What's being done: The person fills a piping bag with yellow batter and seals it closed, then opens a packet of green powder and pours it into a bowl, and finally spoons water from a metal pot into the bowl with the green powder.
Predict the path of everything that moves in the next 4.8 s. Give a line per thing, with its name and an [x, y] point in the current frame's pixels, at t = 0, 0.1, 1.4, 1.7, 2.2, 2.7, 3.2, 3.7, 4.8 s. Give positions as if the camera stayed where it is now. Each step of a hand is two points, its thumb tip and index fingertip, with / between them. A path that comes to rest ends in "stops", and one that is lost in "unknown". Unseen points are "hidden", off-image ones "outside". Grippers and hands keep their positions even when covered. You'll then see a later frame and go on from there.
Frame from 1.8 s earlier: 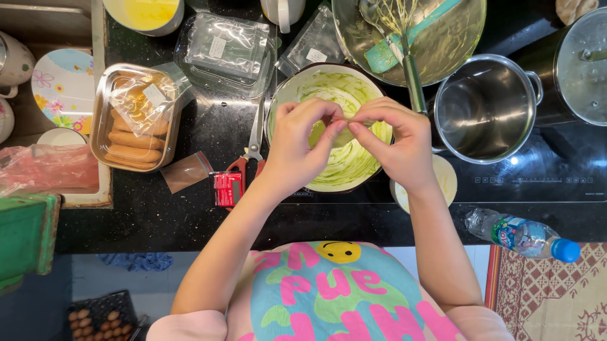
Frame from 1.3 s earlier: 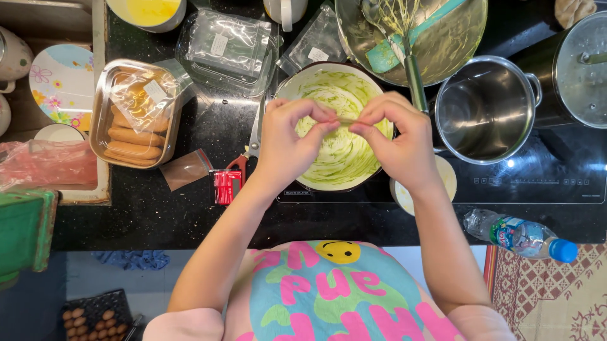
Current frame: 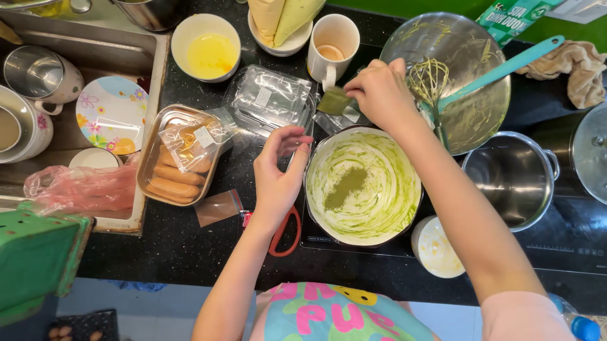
white bowl with green smears: [363, 187] [363, 187] [363, 187] [363, 187] [363, 187] [372, 195] [363, 260] [449, 278] [571, 248]
long metal spoon with white handle: hidden hidden [427, 118] [476, 118] [585, 203] [554, 222] [534, 216] [523, 214] outside
left hand: [306, 147]/[302, 130] [306, 148]/[302, 131] [332, 161]/[330, 146] [333, 166]/[332, 152] [300, 217]/[292, 203] [329, 212]/[321, 194] [305, 268]/[304, 246] [370, 289]/[368, 260] [483, 244]/[482, 221]
right hand: [350, 95]/[349, 90] [353, 93]/[350, 85] [439, 135]/[445, 134] [496, 125]/[510, 119] outside outside [594, 233]/[577, 227] [582, 230]/[563, 224] outside

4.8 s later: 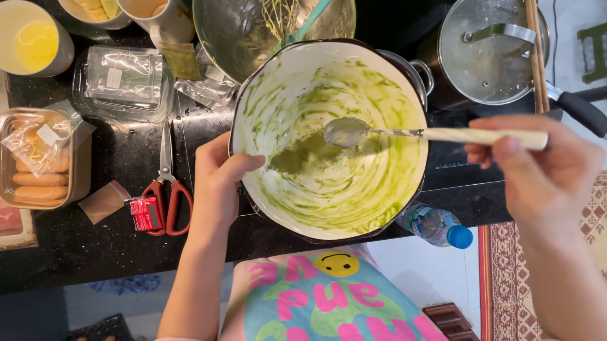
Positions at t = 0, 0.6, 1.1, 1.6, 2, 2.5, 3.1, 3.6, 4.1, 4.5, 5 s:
white bowl with green smears: [328, 140] [303, 95] [299, 59] [295, 44] [293, 37] [332, 63] [315, 46] [307, 39] [302, 34] [296, 32] [337, 62]
long metal spoon with white handle: [429, 134] [503, 108] [414, 127] [420, 125] [499, 117] [435, 89] [511, 118] [409, 128] [419, 126] [496, 114] [422, 80]
left hand: [253, 162]/[266, 139] [231, 131]/[242, 108] [228, 103]/[236, 83] [227, 87]/[236, 70] [229, 76]/[239, 64] [260, 95]/[271, 80] [249, 87]/[257, 67] [240, 84]/[249, 68] [235, 79]/[243, 66] [233, 78]/[238, 70] [267, 96]/[277, 77]
right hand: [509, 135]/[490, 130] [579, 128]/[547, 133] [446, 128]/[440, 122] [469, 123]/[457, 122] outside/[601, 133] [507, 101]/[503, 98] [600, 130]/[573, 137] [445, 127]/[438, 124] [468, 121]/[457, 122] [592, 115]/[569, 128] [481, 89]/[482, 84]

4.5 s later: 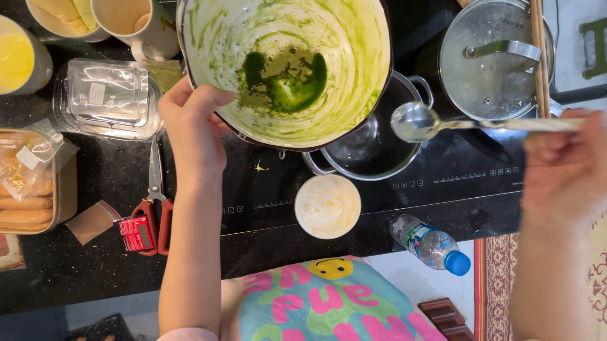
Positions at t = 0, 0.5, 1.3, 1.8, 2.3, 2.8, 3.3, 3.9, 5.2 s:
white bowl with green smears: [285, 47] [329, 79] [294, 54] [291, 54] [287, 47] [331, 74] [315, 66] [304, 60] [340, 83]
long metal spoon with white handle: [493, 124] [418, 97] [415, 130] [402, 134] [476, 128] [452, 81] [513, 105] [402, 136] [427, 103]
left hand: [220, 93]/[225, 83] [256, 112]/[266, 91] [227, 100]/[233, 88] [223, 100]/[229, 91] [220, 93]/[226, 85] [257, 110]/[266, 93] [248, 111]/[257, 91] [236, 108]/[245, 90] [267, 123]/[276, 100]
right hand: [591, 130]/[567, 142] [479, 111]/[480, 104] [456, 135]/[449, 132] [444, 130]/[434, 129] [557, 124]/[538, 137] [550, 96]/[536, 99] [600, 125]/[575, 129] [440, 135]/[432, 131] [508, 111]/[499, 105]

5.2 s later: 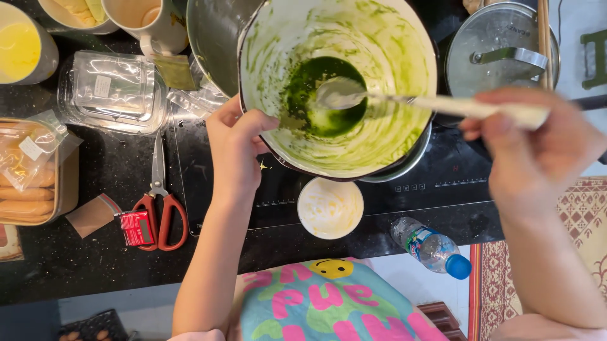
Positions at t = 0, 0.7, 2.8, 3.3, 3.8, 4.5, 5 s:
white bowl with green smears: [338, 81] [306, 56] [310, 75] [296, 67] [289, 73] [220, 133] [172, 223]
long metal spoon with white handle: [425, 102] [459, 137] hidden [417, 134] [406, 132] [483, 117] [284, 194]
left hand: [263, 120]/[273, 97] [241, 106]/[248, 85] [240, 125]/[249, 103] [227, 123]/[234, 98] [219, 130]/[226, 106] [152, 190]/[159, 159] [126, 271]/[130, 233]
right hand: [505, 110]/[496, 105] [535, 142]/[520, 141] unknown

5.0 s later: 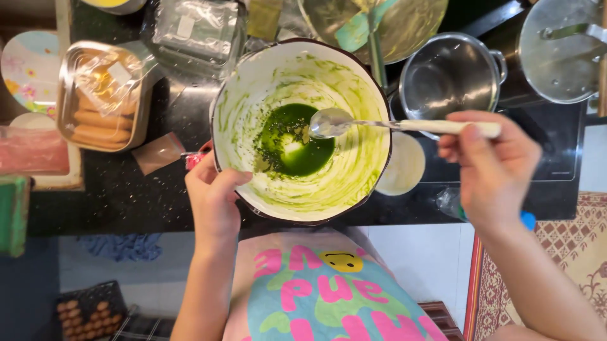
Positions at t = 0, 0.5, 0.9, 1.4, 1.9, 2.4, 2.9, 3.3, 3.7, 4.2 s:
white bowl with green smears: [301, 132] [295, 143] [302, 132] [309, 125] stops
long metal spoon with white handle: [400, 125] [352, 153] [354, 147] [360, 145] [380, 152] [534, 108] [479, 99] [476, 87] [484, 92] [531, 108]
small steel pot with two handles: [449, 85] [449, 85] [449, 85] [449, 85] [449, 85] [449, 85] [470, 91] [469, 90] [483, 94] [533, 110]
left hand: [243, 176]/[246, 144] [254, 181]/[252, 152] [265, 162]/[263, 146] [273, 155]/[271, 141] [236, 154]/[235, 137] [412, 168]/[427, 128] [405, 123]/[395, 97] [401, 113]/[398, 95] [408, 118]/[409, 98] [443, 147]/[442, 122]
right hand: [471, 127]/[458, 123] [395, 169]/[390, 157] [395, 166]/[389, 154] [399, 163]/[392, 151] [437, 173]/[423, 164] [604, 115]/[579, 114] [537, 100]/[517, 99] [536, 87]/[510, 87] [555, 92]/[525, 94] outside/[593, 106]

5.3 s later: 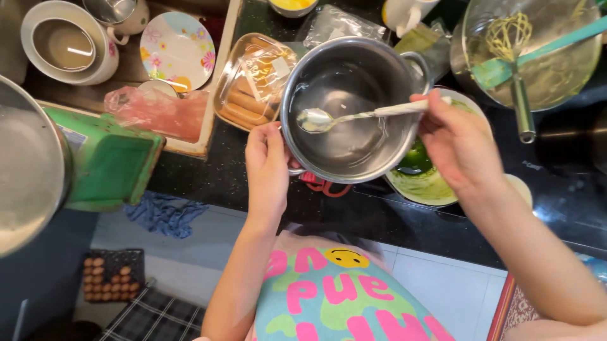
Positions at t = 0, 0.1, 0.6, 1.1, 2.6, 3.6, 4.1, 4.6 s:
long metal spoon with white handle: [372, 114] [353, 115] [333, 111] [329, 108] [316, 142] [358, 154] [449, 174] [416, 159]
small steel pot with two handles: [351, 110] [332, 109] [315, 105] [316, 100] [313, 110] stops
left hand: [271, 126]/[286, 130] [256, 119]/[270, 125] [251, 98]/[254, 115] [253, 88]/[256, 103] [256, 95]/[255, 110] [257, 97]/[258, 112] [260, 96]/[262, 110] [256, 93]/[257, 108]
right hand: [441, 97]/[421, 100] [413, 100]/[393, 104] [376, 101]/[365, 105] [369, 101]/[358, 102] [338, 161]/[344, 154] [389, 180]/[391, 175] [470, 207]/[475, 205] [441, 197]/[447, 191]

